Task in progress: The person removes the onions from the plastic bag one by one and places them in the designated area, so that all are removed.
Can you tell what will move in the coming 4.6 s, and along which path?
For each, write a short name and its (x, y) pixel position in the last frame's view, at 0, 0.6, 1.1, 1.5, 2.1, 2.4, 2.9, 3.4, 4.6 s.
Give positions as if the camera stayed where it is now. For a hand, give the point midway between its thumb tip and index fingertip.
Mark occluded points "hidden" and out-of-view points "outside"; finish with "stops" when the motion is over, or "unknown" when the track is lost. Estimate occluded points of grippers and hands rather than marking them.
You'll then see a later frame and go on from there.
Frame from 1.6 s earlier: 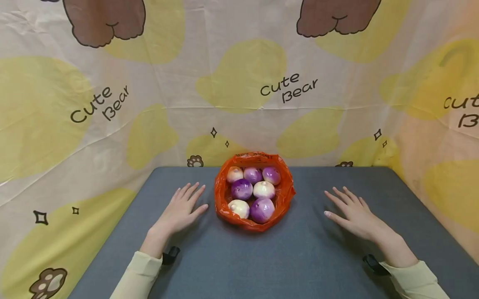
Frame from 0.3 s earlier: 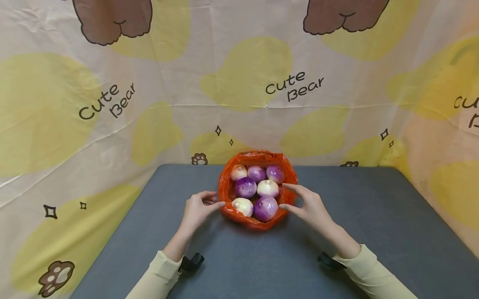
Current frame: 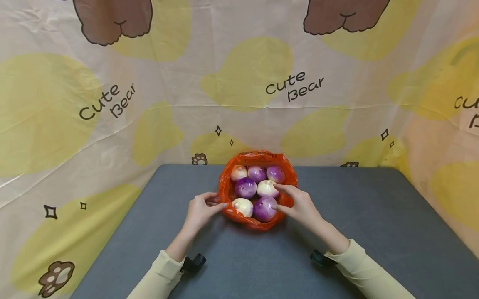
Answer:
large purple onion: (266, 208) (266, 208) (266, 209) (266, 209) (271, 202) (276, 197) (289, 191) (301, 186) (321, 187)
right hand: (271, 198) (266, 206) (264, 209) (263, 209) (268, 201) (274, 196) (287, 191) (299, 187) (320, 187)

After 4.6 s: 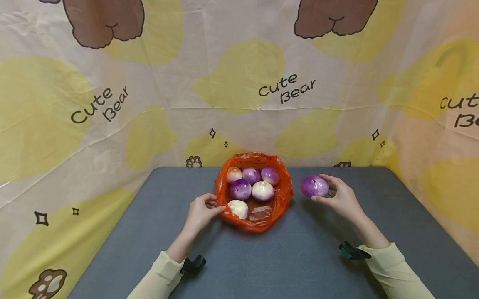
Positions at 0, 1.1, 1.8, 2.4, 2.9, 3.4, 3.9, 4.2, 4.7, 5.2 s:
right hand: (314, 187) (313, 187) (310, 188) (311, 187) (315, 187) (314, 180) (292, 180) (279, 181) (266, 182) (248, 190)

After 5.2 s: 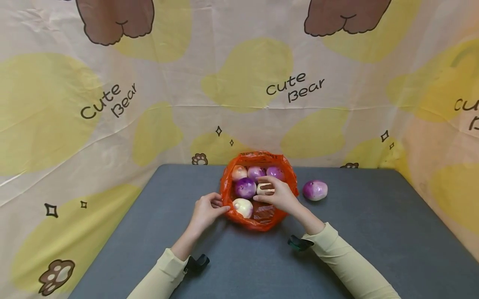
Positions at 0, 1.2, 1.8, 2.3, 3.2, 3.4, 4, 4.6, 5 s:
white onion: (242, 208) (242, 208) (243, 207) (245, 205) (263, 196) (269, 193) (287, 190) (305, 187) (315, 187)
right hand: (253, 188) (239, 204) (238, 209) (241, 206) (260, 195) (267, 193) (284, 190) (303, 186) (314, 186)

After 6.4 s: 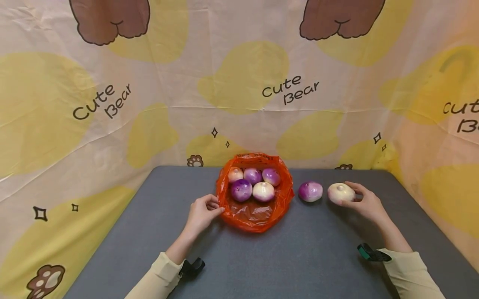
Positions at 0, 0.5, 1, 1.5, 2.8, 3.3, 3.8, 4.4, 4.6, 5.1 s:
right hand: (340, 192) (338, 191) (333, 191) (334, 192) (339, 184) (317, 181) (292, 178) (269, 179) (267, 180) (266, 186)

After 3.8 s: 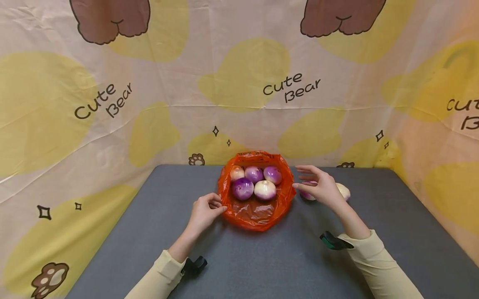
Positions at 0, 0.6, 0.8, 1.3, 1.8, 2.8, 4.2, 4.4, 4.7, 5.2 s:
white onion with purple tinge: (265, 189) (265, 189) (265, 189) (265, 189) (264, 191) (263, 194) (273, 187) (277, 187) (286, 187) (303, 184)
right hand: (293, 176) (271, 177) (269, 178) (267, 185) (264, 188) (259, 192) (270, 187) (274, 187) (283, 186) (300, 184)

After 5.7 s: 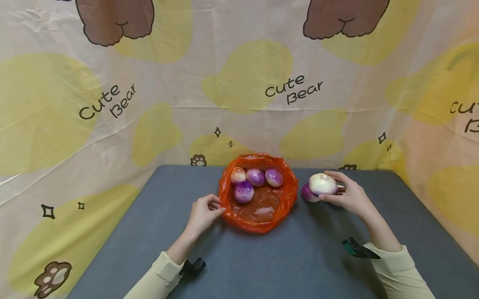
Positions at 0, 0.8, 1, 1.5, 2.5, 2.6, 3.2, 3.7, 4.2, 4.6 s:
white onion with purple tinge: (323, 185) (350, 185) (356, 186) (367, 190) (366, 200) stops
right hand: (321, 184) (347, 183) (353, 184) (366, 188) (364, 198) (364, 198) (366, 199) (370, 199) (370, 189) (351, 182)

